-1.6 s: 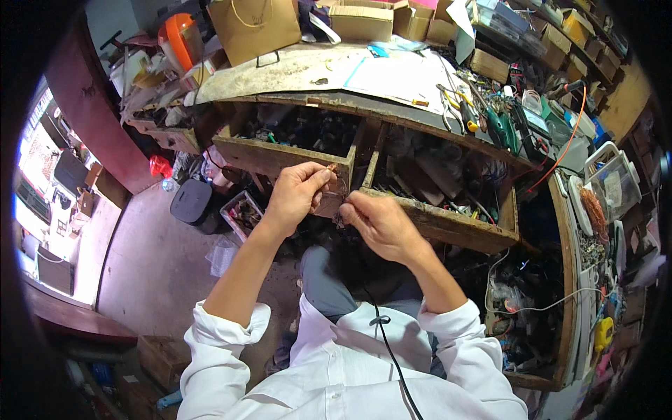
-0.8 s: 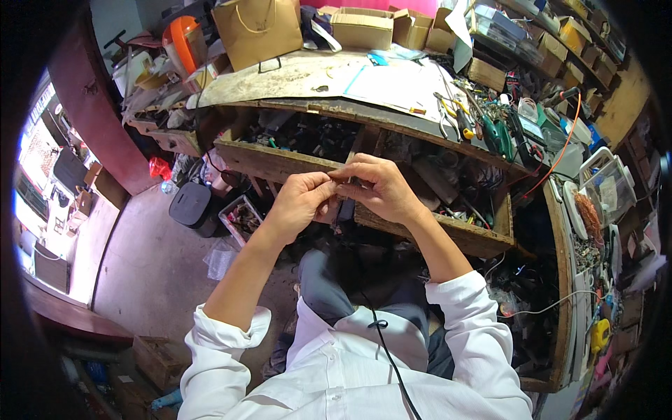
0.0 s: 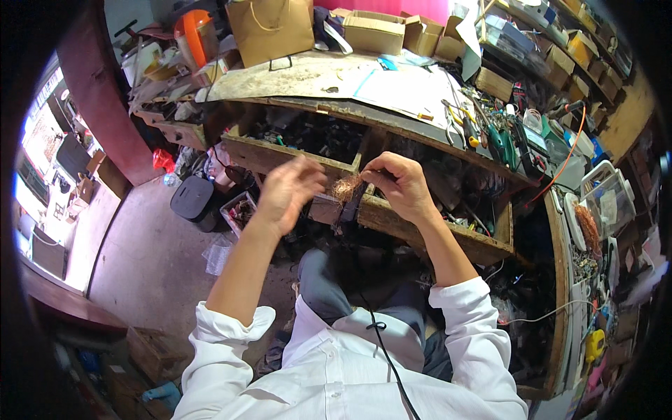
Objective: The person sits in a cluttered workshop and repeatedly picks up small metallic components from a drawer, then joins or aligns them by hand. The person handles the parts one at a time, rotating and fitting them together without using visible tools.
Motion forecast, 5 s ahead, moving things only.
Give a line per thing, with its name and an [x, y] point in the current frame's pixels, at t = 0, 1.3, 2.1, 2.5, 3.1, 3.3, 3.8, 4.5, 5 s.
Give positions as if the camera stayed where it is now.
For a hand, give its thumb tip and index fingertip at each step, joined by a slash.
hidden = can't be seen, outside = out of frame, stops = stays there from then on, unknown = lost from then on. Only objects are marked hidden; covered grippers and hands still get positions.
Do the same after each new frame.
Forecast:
tangled copper wire bundle: [344, 187] [348, 183] [345, 178] [340, 168] [345, 182] [350, 171] [355, 162] [353, 158] [348, 170]
left hand: [299, 157]/[314, 161] [343, 182]/[352, 189] [337, 159]/[347, 163] [335, 150]/[344, 155] [351, 164]/[358, 168] [353, 166]/[361, 169] [357, 153]/[362, 165] [350, 156]/[355, 165] [356, 157]/[359, 168]
right hand: [367, 178]/[370, 172] [371, 180]/[371, 172] [373, 178]/[379, 156] [341, 193]/[338, 189] [356, 157]/[361, 154] [359, 155]/[353, 143] [364, 150]/[369, 151] [368, 161]/[360, 136] [362, 158]/[365, 156]

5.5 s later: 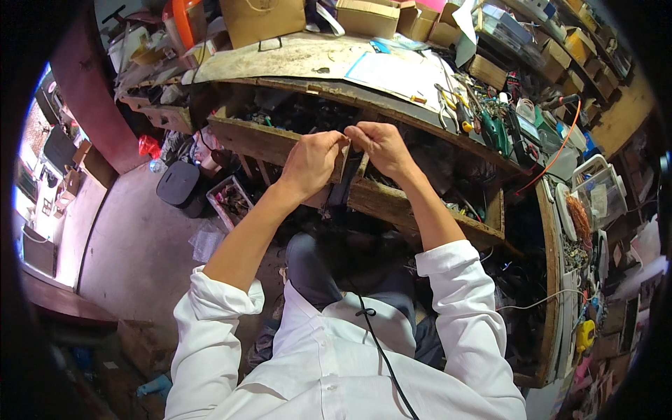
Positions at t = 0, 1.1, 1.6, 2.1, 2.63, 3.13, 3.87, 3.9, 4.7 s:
tangled copper wire bundle: [344, 141] [353, 139] [343, 146] [283, 103] [282, 162] [285, 217] [92, 217] [92, 217] hidden
small copper coil component: [418, 100] [418, 100] [400, 119] [380, 139] [323, 208] [326, 230] [339, 243] [334, 246] [319, 255]
left hand: [341, 142]/[343, 137] [352, 140]/[356, 132] [338, 138]/[343, 143] [283, 113]/[294, 111] [314, 216]/[320, 204] [274, 217]/[282, 235] [96, 211]/[102, 210] [100, 209]/[106, 208] [209, 251]/[215, 268]
right hand: [348, 130]/[351, 141] [351, 139]/[361, 146] [426, 104]/[424, 99] [388, 141]/[392, 135] [330, 215]/[332, 204] [337, 232]/[336, 223] [354, 241]/[349, 234] [350, 243]/[344, 235] [333, 257]/[331, 249]

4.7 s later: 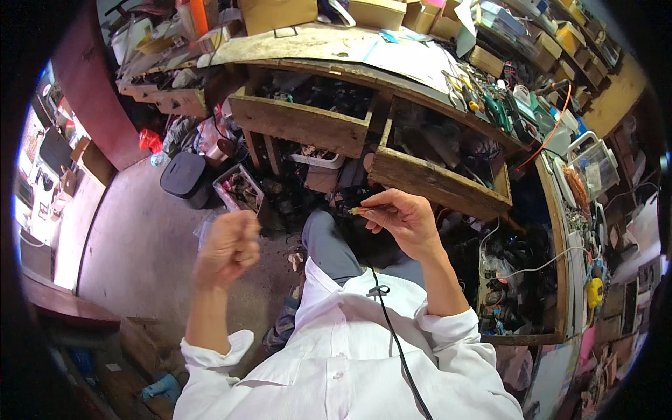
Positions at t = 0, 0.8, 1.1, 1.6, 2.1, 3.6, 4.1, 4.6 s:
tangled copper wire bundle: hidden hidden hidden [156, 207] hidden [158, 213] [320, 77] [396, 32]
small copper coil component: [358, 210] [332, 229] [335, 225] [365, 209] [331, 222] [359, 211] [390, 174] [426, 142]
left hand: [241, 214]/[246, 233] [280, 200]/[296, 203] [324, 221]/[329, 245] [155, 204]/[155, 208] [198, 192]/[211, 194] [155, 210]/[165, 215] [319, 78]/[324, 90] [402, 25]/[397, 25]
right hand: [368, 214]/[365, 206] [348, 229]/[343, 221] [349, 221]/[346, 215] [378, 208]/[376, 201] [347, 220]/[342, 213] [376, 211]/[372, 201] [398, 177]/[395, 170] [429, 153]/[428, 149]

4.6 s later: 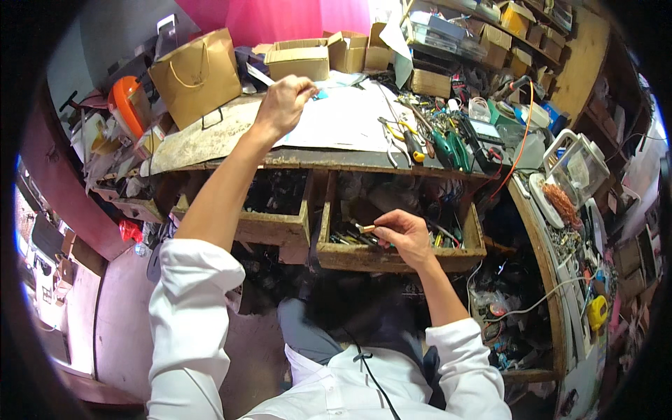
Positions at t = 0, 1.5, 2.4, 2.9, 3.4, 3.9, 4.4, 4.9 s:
tangled copper wire bundle: [314, 96] [327, 126] stops
small copper coil component: [366, 229] [364, 233] [323, 288] [317, 289] [321, 292] [316, 294] stops
left hand: [313, 88]/[311, 89] [343, 245]/[341, 230] [317, 290]/[316, 280] [310, 292]/[309, 285] [315, 295]/[313, 292] [313, 299]/[308, 292] [303, 296]/[301, 291] [309, 296]/[305, 290]
right hand: [378, 229]/[377, 224] [375, 237]/[377, 228] [338, 290]/[337, 283] [331, 290]/[329, 287] [335, 295]/[337, 292] [341, 291]/[338, 290] [329, 293]/[329, 293] [340, 287]/[339, 286]

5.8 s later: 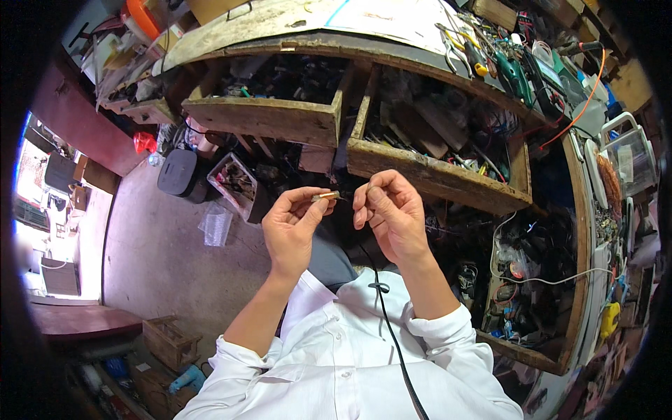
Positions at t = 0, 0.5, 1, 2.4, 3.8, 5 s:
small copper coil component: [328, 195] [310, 185] [308, 186] [318, 221] [278, 213] [289, 236]
left hand: [323, 200]/[322, 190] [300, 189]/[300, 179] [300, 190]/[294, 169] [313, 229]/[316, 213] [270, 220]/[271, 203] [281, 245]/[283, 225]
right hand: [377, 189]/[373, 188] [372, 203]/[371, 200] [343, 253]/[343, 249] [499, 170]/[496, 165] [546, 173]/[541, 171] [352, 205]/[330, 184]

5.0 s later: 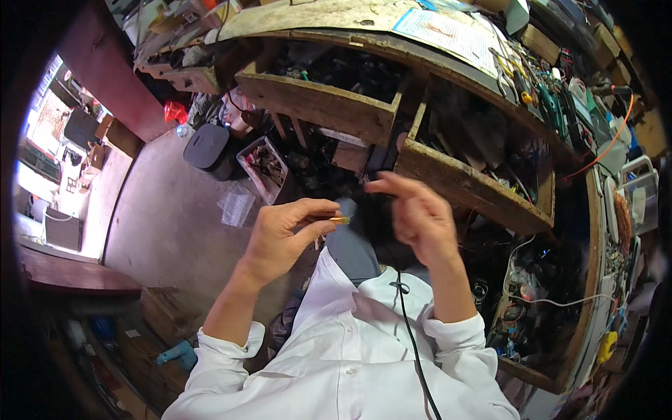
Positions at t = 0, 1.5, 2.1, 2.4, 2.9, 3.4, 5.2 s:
small copper coil component: [338, 219] [298, 255] [274, 243] [233, 220] [395, 165] [440, 120] [422, 128]
left hand: [329, 227]/[334, 208] [289, 265]/[292, 248] [266, 250]/[267, 237] [230, 223]/[231, 215] [387, 169]/[391, 160] [440, 126]/[440, 120] [420, 131]/[417, 116]
right hand: [408, 198]/[389, 175] [319, 265]/[324, 260] [538, 182]/[537, 191] [566, 168]/[562, 173] outside outside [474, 95]/[476, 72]

